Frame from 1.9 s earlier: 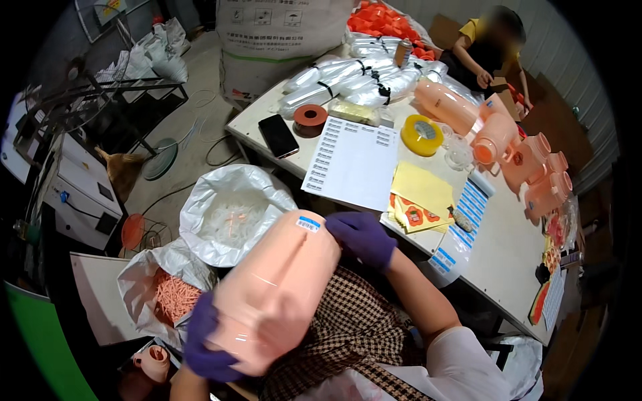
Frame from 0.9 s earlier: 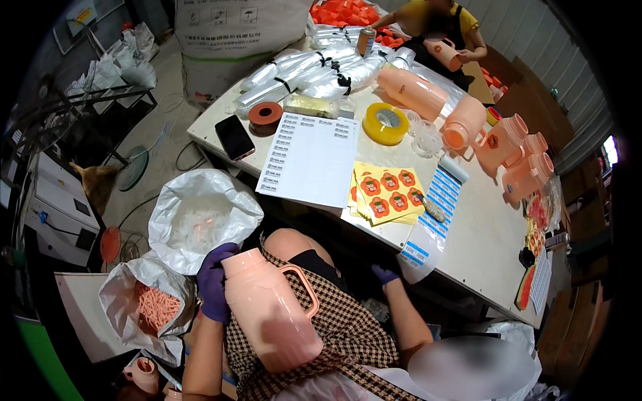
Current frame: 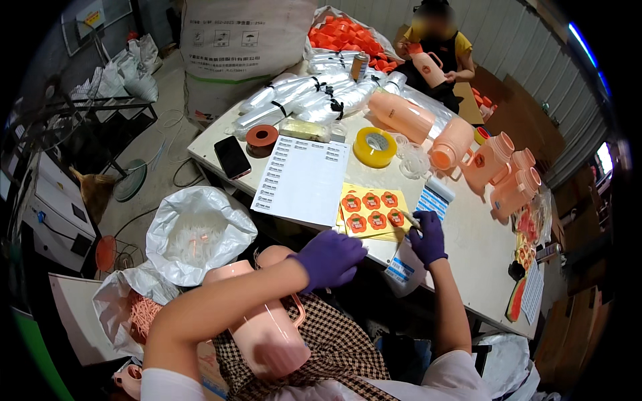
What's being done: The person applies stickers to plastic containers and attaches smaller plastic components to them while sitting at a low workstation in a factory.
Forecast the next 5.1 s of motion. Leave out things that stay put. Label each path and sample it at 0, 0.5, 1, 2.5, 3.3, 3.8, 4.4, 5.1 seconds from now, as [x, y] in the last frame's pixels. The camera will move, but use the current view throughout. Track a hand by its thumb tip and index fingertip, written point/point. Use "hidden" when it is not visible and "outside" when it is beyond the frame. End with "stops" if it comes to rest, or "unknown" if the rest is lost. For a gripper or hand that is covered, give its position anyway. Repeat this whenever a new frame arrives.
small tape-wrapped knife: [413, 223] [378, 222] [368, 218] [294, 334] [343, 174] [313, 225] [265, 306] hidden
orange flower sticker: [377, 221] [377, 221] [364, 217] [228, 331] [287, 315] [355, 86] stops
left hand: [352, 268]/[361, 251] [354, 236]/[361, 226] [352, 241]/[365, 227] [262, 323]/[235, 279] [262, 254]/[245, 260] [298, 239]/[304, 215] [221, 247]/[226, 229] [244, 305]/[221, 270]
right hand: [414, 229]/[413, 212] [384, 232]/[383, 214] [371, 223]/[368, 211] [295, 341]/[274, 334] [344, 181]/[344, 174] [336, 167]/[337, 165] [280, 313]/[260, 305] [322, 283]/[295, 269]

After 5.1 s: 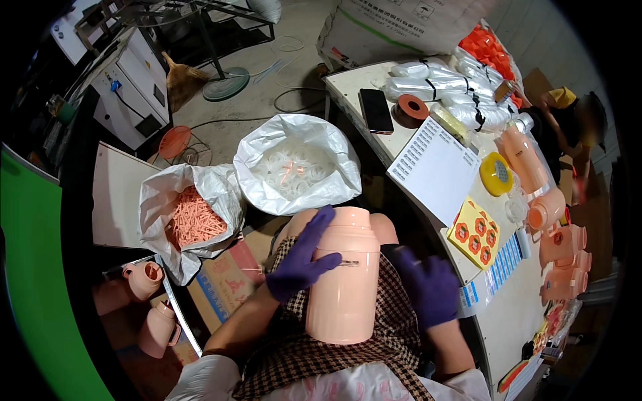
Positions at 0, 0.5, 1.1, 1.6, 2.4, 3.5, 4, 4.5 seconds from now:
pink plastic jug with handle: [343, 276] [386, 284] [469, 190] [508, 124] stops
pink plastic jug with handle: [144, 280] [144, 280] [141, 275] [148, 266] [253, 242] [270, 254] [266, 257] [291, 248]
small black-print label: [349, 264] [411, 292] hidden hidden hidden hidden hidden hidden
translucent plastic ring: hidden hidden hidden hidden hidden [493, 201] [295, 267] [317, 256]
left hand: [342, 261]/[334, 215] [360, 301]/[366, 258] [166, 280]/[159, 268] [178, 274]/[162, 260] [252, 251]/[230, 221] [273, 281]/[247, 234] [309, 282]/[301, 244] [316, 280]/[313, 245]
right hand: [418, 274]/[408, 250] [429, 237]/[416, 221] [465, 202]/[460, 186] [372, 267]/[371, 247] [277, 284]/[258, 256] [488, 201]/[491, 204] [305, 283]/[292, 274] [319, 276]/[306, 275]

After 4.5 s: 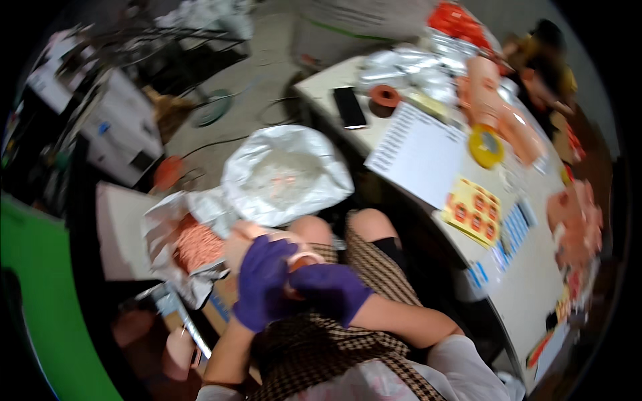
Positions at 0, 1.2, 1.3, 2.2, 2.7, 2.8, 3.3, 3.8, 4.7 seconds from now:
pink plastic jug with handle: [269, 259] [329, 266] [330, 263] [332, 260] [335, 288] [337, 281] stops
small tape-wrapped knife: [505, 239] [505, 239] [505, 239] [505, 239] [505, 239] [504, 231] [482, 219] hidden hidden
orange flower sticker: hidden hidden hidden hidden [470, 219] [470, 219] [467, 220] [437, 241] [345, 290]
small blue and white label: hidden hidden [443, 259] [365, 207] hidden hidden hidden hidden hidden
left hand: [307, 285]/[295, 252] [318, 314]/[340, 322] [322, 315]/[344, 325] [289, 304]/[307, 302] [307, 224]/[321, 213] [310, 215]/[323, 202] [448, 238]/[465, 214] [443, 234]/[460, 218] [330, 244]/[333, 211]
right hand: [306, 281]/[294, 282] [472, 274]/[477, 272] [448, 260]/[451, 257] [366, 201]/[361, 199] [478, 242]/[486, 226] [495, 238]/[504, 223] [476, 223]/[477, 214] [507, 200]/[501, 197] [361, 317]/[349, 299]

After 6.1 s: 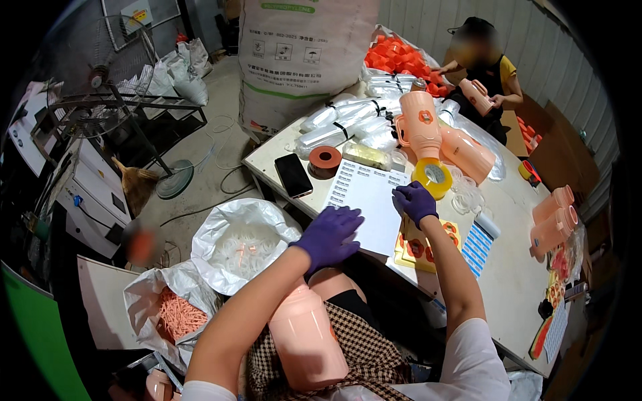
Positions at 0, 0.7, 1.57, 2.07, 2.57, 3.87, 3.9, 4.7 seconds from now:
pink plastic jug with handle: [306, 338] [306, 338] [307, 333] [351, 327] hidden [478, 334] [478, 334] [405, 331]
pink plastic jug with handle: [159, 386] [159, 386] [159, 386] [159, 386] [158, 389] outside outside [218, 343]
small tape-wrapped knife: [397, 190] [383, 222] hidden hidden hidden [473, 252] stops
small black-print label: [395, 180] [381, 216] [306, 325] hidden hidden hidden hidden hidden
left hand: [356, 244]/[357, 223] [348, 227]/[353, 208] [298, 324]/[275, 284] [339, 349]/[327, 304] [179, 390]/[160, 387] outside/[163, 400] outside/[160, 400] [187, 339]/[184, 327]
right hand: [397, 193]/[398, 190] [389, 240]/[381, 223] [395, 298]/[381, 278] [369, 274]/[361, 255] [457, 218]/[454, 203] [302, 290]/[301, 269] [313, 298]/[312, 280] [404, 346]/[411, 333]

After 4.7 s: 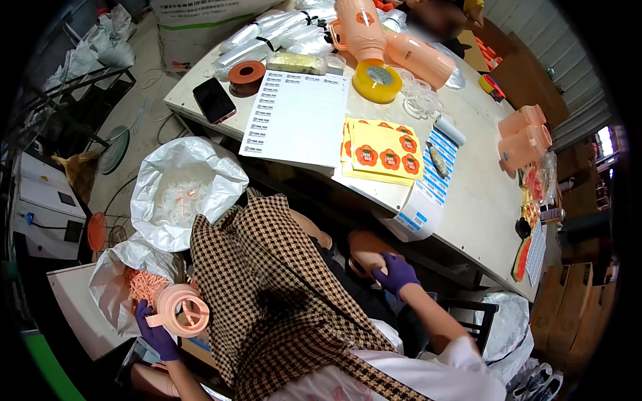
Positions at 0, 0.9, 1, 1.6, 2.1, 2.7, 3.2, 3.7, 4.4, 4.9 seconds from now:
pink plastic jug with handle: [371, 255] [387, 253] [384, 263] [513, 115] [473, 53] [473, 53] [473, 53] [473, 53] [473, 53] hidden
pink plastic jug with handle: [181, 310] [180, 317] [182, 308] [185, 304] [181, 295] [187, 289] [131, 292] [172, 293] [177, 289] [183, 283]
pink plastic sprue: [188, 314] [180, 316] [184, 307] [195, 306] [206, 296] [227, 296] hidden hidden hidden hidden
translucent plastic ring: hidden hidden hidden hidden hidden hidden hidden [419, 104] [191, 295] [194, 279]
left hand: [152, 316]/[146, 303] [160, 319]/[161, 315] [157, 307]/[158, 303] [147, 301]/[147, 296] [168, 273]/[161, 265] [164, 290]/[150, 276] [139, 291]/[99, 290] [193, 309]/[150, 291] [210, 298]/[172, 272] [213, 294]/[169, 271]
right hand: [374, 271]/[379, 254] [379, 267]/[382, 267] [387, 293]/[384, 290] [536, 145]/[526, 130] [234, 311]/[207, 299] [227, 303]/[224, 290] [234, 277]/[195, 266] [422, 115]/[421, 114] [201, 306]/[196, 298] [202, 305]/[197, 303]

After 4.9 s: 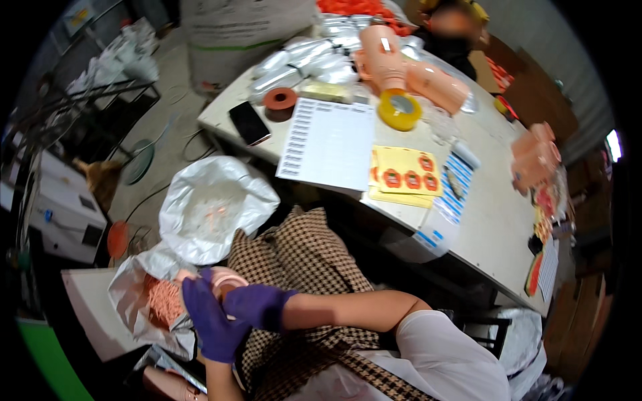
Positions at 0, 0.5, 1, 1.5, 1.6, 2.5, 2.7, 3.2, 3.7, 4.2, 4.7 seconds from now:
pink plastic jug with handle: [216, 291] [280, 278] [267, 283] [285, 276] [284, 277] [283, 291] [279, 290] [286, 293] stops
small tape-wrapped knife: [454, 184] [454, 184] [454, 184] [454, 184] [454, 184] [454, 184] [445, 177] [437, 183] [429, 179] [430, 185] hidden
small blue and white label: hidden hidden [421, 241] [270, 243] [266, 243] hidden hidden hidden hidden hidden hidden
left hand: [247, 303]/[207, 277] [294, 345]/[294, 323] [285, 336]/[307, 337] [280, 315]/[317, 324] [274, 313]/[315, 326] [247, 237]/[257, 222] [233, 234]/[241, 216] [400, 220]/[409, 203] [402, 210]/[411, 189] [400, 210]/[411, 186] [377, 165]/[391, 145]
right hand: [234, 313]/[229, 311] [430, 244]/[440, 233] [422, 248]/[430, 247] [270, 236]/[275, 232] [266, 240]/[272, 225] [456, 181]/[468, 170] [440, 183]/[445, 176] [431, 186]/[433, 175] [426, 183]/[426, 173] [427, 188]/[427, 179] [442, 188]/[445, 171]

